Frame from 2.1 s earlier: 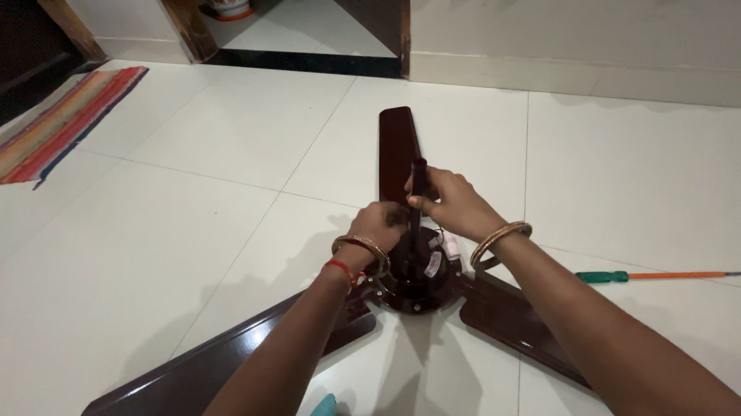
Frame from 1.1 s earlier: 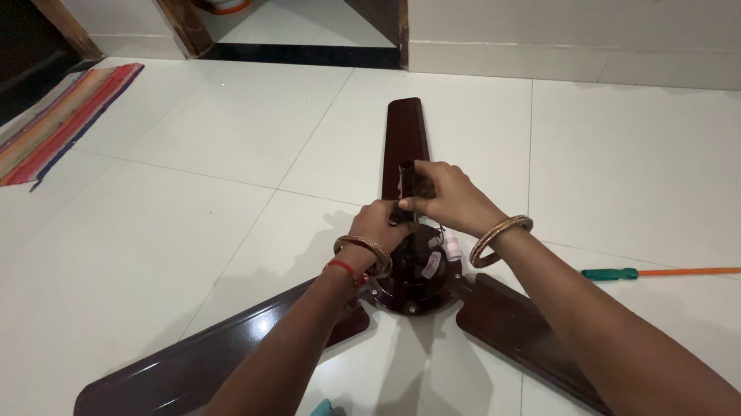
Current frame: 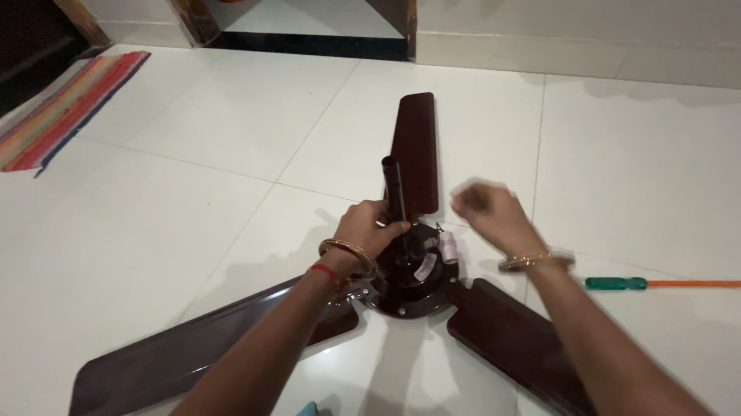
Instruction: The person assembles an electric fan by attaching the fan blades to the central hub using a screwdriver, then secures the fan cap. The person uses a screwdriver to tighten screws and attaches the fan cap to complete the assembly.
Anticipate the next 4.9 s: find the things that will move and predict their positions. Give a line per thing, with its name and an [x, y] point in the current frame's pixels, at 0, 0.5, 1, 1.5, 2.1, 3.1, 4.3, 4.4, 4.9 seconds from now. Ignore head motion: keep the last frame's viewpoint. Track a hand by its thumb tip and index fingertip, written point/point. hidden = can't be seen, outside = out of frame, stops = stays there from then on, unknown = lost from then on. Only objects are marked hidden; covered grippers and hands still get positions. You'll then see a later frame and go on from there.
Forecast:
left hand: [406, 227]/[399, 217] [409, 226]/[400, 217] [409, 223]/[398, 223] [404, 227]/[397, 222] [404, 225]/[395, 224] [419, 256]/[392, 252] [605, 297]/[591, 278] [597, 296]/[581, 274] [553, 278]/[553, 263]
right hand: [448, 203]/[451, 199] [423, 309]/[460, 263] [416, 304]/[460, 259] [416, 307]/[461, 259] [411, 304]/[460, 263] [469, 307]/[502, 273] [596, 292]/[604, 259] [595, 296]/[596, 255] [601, 300]/[592, 281]

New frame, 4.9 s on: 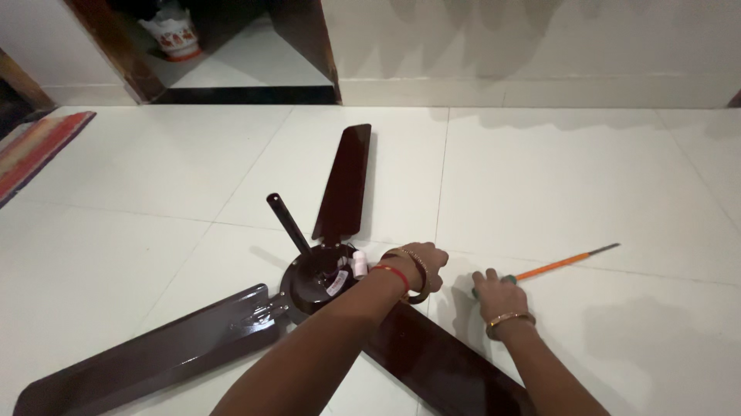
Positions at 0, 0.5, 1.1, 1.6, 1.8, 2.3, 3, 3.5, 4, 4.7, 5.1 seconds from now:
orange screwdriver with green handle: [546, 268] [459, 272] [368, 357] [465, 286] [464, 293] [450, 288] [427, 292] [422, 294] [423, 283] [433, 277] [430, 282]
left hand: [430, 282]/[435, 269] [412, 320]/[419, 264] [298, 362]/[292, 354] [247, 265]/[247, 249] [290, 270]/[280, 264] [319, 246]/[301, 243] [317, 245]/[311, 250] stops
right hand: [488, 298]/[480, 282] [508, 291]/[519, 281] outside [494, 367]/[499, 348] [469, 347]/[486, 332] [461, 301]/[470, 297] [431, 300]/[443, 303] [427, 304]/[437, 306] [436, 289]/[439, 291] [448, 283]/[439, 278] [446, 288]/[441, 288]

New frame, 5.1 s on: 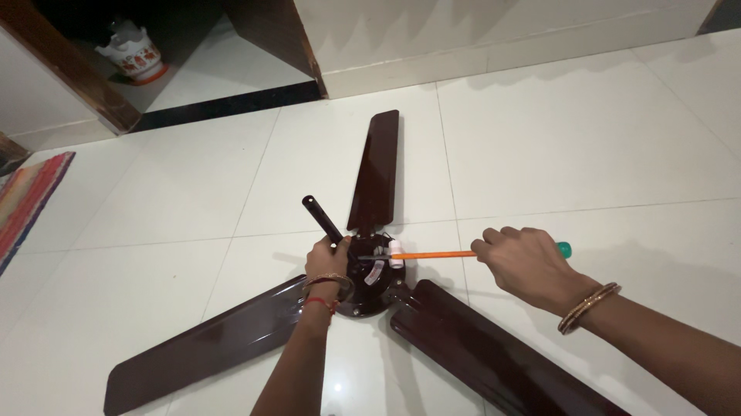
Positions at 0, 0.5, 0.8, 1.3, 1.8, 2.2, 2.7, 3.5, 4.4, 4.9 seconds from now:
right hand: [497, 254]/[490, 255] [487, 255]/[485, 256] [489, 267]/[477, 261] [480, 259]/[483, 260] [479, 269]/[484, 269] [476, 269]/[483, 268] [466, 267]/[476, 267] [490, 256]/[491, 254] [480, 256]/[482, 256] [470, 261]/[477, 258]

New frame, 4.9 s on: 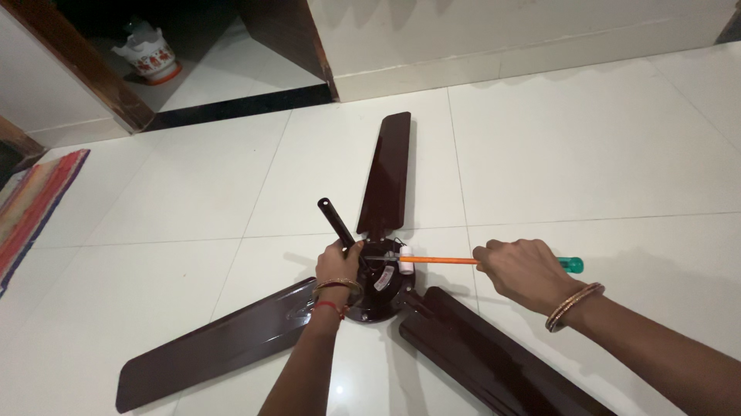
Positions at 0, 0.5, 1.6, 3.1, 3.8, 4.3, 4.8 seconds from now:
orange screwdriver with green handle: [475, 261] [472, 255] [508, 261] [523, 290] stops
left hand: [361, 243]/[354, 249] [361, 242]/[353, 250] [361, 240]/[354, 245] [440, 281]/[431, 283] [698, 310]/[687, 311] [661, 357]/[642, 338] [648, 351]/[632, 335]
right hand: [485, 266]/[492, 264] [478, 259]/[492, 263] [515, 266]/[517, 264] [625, 301]/[630, 295] outside outside outside

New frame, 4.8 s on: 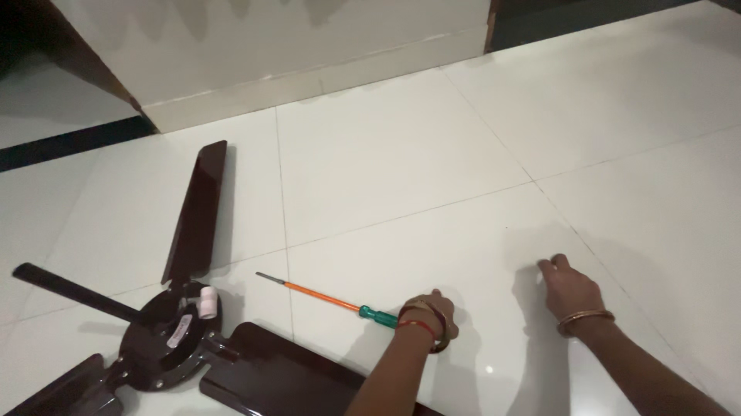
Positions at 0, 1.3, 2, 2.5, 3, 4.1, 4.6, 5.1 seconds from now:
left hand: [443, 329]/[437, 317] [415, 298]/[420, 296] [330, 315]/[334, 311] [236, 362]/[247, 356] [146, 384]/[158, 379] [189, 346]/[195, 340] [187, 359]/[189, 344] [191, 355]/[193, 342]
right hand: [559, 284]/[544, 266] [505, 293]/[506, 286] [474, 301]/[474, 302] [283, 318]/[279, 325] [229, 311]/[242, 307] [232, 296]/[241, 293] [219, 306]/[240, 298] [224, 307]/[241, 293]

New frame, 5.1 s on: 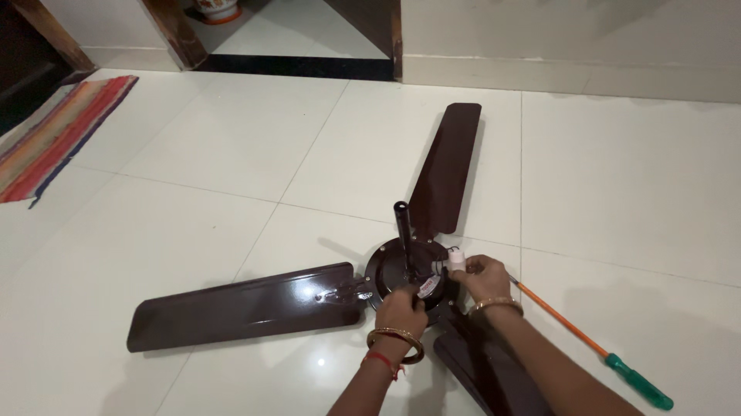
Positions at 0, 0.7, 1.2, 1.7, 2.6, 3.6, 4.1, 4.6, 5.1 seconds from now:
white cylindrical capacitor: [456, 261] [454, 289] [435, 296] [438, 299] [447, 300] [450, 297] stops
left hand: [422, 305]/[419, 293] [429, 275]/[446, 277] [412, 283]/[425, 285] [418, 274]/[429, 283] [439, 297]/[437, 288] [441, 295]/[438, 287] [439, 291]/[438, 283] [435, 290]/[437, 284] [408, 272]/[395, 256]
right hand: [452, 275]/[465, 267] [471, 295]/[473, 287] [451, 284]/[448, 277] [447, 282]/[443, 279] [448, 285]/[441, 282] [448, 279]/[447, 279] [452, 272]/[449, 273] [434, 299]/[442, 284] [449, 283]/[451, 278]

